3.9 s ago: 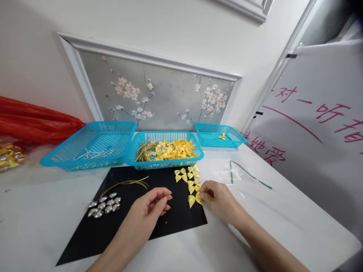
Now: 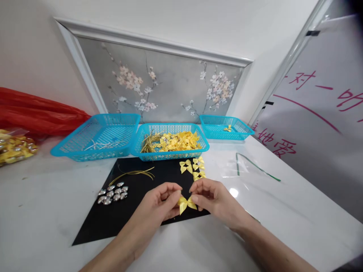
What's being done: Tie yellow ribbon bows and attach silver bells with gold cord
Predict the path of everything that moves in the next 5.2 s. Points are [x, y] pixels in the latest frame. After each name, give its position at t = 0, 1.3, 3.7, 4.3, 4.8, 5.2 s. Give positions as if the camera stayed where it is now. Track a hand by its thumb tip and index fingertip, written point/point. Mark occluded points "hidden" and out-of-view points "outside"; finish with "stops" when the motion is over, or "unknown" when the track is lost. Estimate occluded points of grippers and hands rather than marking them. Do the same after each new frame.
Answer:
yellow ribbon bow: [187, 203] [196, 189] stops
bunch of yellow ribbon bows: hidden hidden [169, 138] [156, 128] [165, 136] [176, 135]
right hand: [191, 197]/[191, 193] [210, 178]/[205, 179] [171, 145]/[173, 142] [155, 132]/[158, 131] [166, 142]/[166, 139] [177, 140]/[178, 137]

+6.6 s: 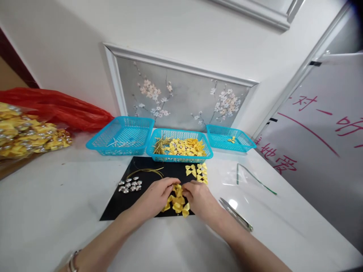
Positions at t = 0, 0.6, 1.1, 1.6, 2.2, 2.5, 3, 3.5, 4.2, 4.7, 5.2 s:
yellow ribbon bow: [178, 188] [182, 182] [171, 183] [177, 191] [178, 196] [179, 201] [180, 204] [180, 203] [179, 197] stops
left hand: [172, 185]/[181, 183] [183, 185]/[184, 186] [172, 182]/[172, 184] [178, 193]/[178, 187] [179, 197]/[179, 199] [178, 202]/[177, 207] [179, 205]/[176, 210] [181, 199]/[175, 205] [181, 198]/[180, 192] [180, 195]/[179, 195] [178, 189]/[179, 190]
right hand: [186, 193]/[180, 195] [184, 187]/[183, 194] [171, 207]/[167, 208] [183, 191]/[178, 186] [187, 193]/[180, 195] [186, 197]/[182, 204] [185, 202]/[184, 207] [182, 199]/[186, 202] [184, 195]/[185, 195] [182, 199]/[184, 197] [183, 194]/[183, 191]

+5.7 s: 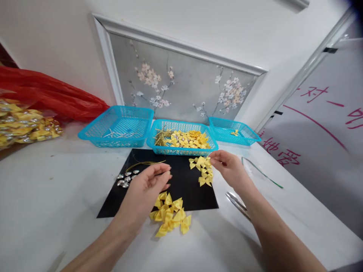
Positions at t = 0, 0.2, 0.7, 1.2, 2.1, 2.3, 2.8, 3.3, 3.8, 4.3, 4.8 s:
yellow ribbon bow: [205, 180] [205, 180] [200, 180] [206, 182] [213, 182] stops
yellow ribbon bow: [204, 162] [194, 170] stops
yellow ribbon bow: hidden hidden hidden hidden hidden hidden [178, 209] [179, 206] [179, 205] [180, 189] [185, 188]
left hand: [173, 172]/[172, 170] [171, 172]/[171, 171] [171, 173]/[172, 172] [173, 176]/[174, 175] [170, 173]/[173, 173] [167, 171]/[170, 171] [168, 173]/[171, 172] [178, 181]/[180, 180] [181, 188]/[183, 187] [181, 183]/[178, 178] [182, 180]/[182, 177]
right hand: [207, 162]/[205, 161] [202, 166]/[198, 163] [203, 174]/[198, 176] [213, 180]/[207, 185] [219, 181]/[213, 183] [213, 191]/[206, 198] [184, 200]/[177, 206] [189, 204]/[187, 206] [188, 204]/[188, 207] [182, 192]/[185, 191] [186, 188]/[188, 194]

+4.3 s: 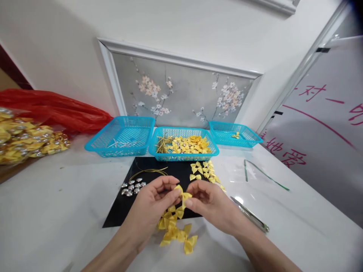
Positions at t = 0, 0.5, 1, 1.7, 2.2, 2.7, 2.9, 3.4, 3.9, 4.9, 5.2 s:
yellow ribbon bow: [183, 195] [187, 194] [187, 198] [186, 199] [186, 198] [200, 188] stops
yellow ribbon bow: hidden hidden hidden hidden hidden hidden hidden hidden [178, 213] [181, 197] [186, 194]
left hand: [183, 189]/[180, 184] [183, 187]/[184, 183] [185, 199]/[184, 203] [187, 197]/[182, 203] [186, 197]/[181, 185] [177, 183]/[175, 176] [177, 184]/[176, 178] [177, 186]/[178, 180] [174, 181]/[175, 177] [184, 200]/[185, 184] [187, 202]/[186, 183]
right hand: [184, 198]/[188, 197] [187, 194]/[191, 200] [193, 195]/[190, 200] [190, 198]/[194, 201] [193, 192]/[192, 186] [208, 183]/[203, 176] [208, 178]/[201, 173] [201, 184]/[192, 183] [187, 204]/[181, 207] [191, 193]/[188, 188] [192, 188]/[193, 186]

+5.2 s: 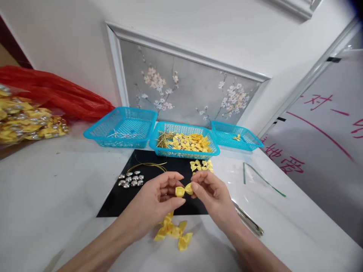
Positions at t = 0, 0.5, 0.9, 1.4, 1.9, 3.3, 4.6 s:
yellow ribbon bow: [184, 190] [183, 190] [185, 197] [184, 193] [200, 192] hidden hidden
yellow ribbon bow: hidden hidden hidden hidden hidden [187, 212] [185, 196]
left hand: [185, 199]/[186, 180] [184, 194]/[186, 186] [185, 196]/[182, 199] [184, 188]/[178, 186] [173, 173]/[174, 174] [184, 191]/[192, 189] [186, 195]/[184, 199]
right hand: [192, 184]/[192, 183] [191, 189]/[188, 191] [188, 191]/[191, 196] [193, 183]/[191, 179] [206, 187]/[204, 179] [193, 214]/[197, 219] [191, 192]/[188, 194]

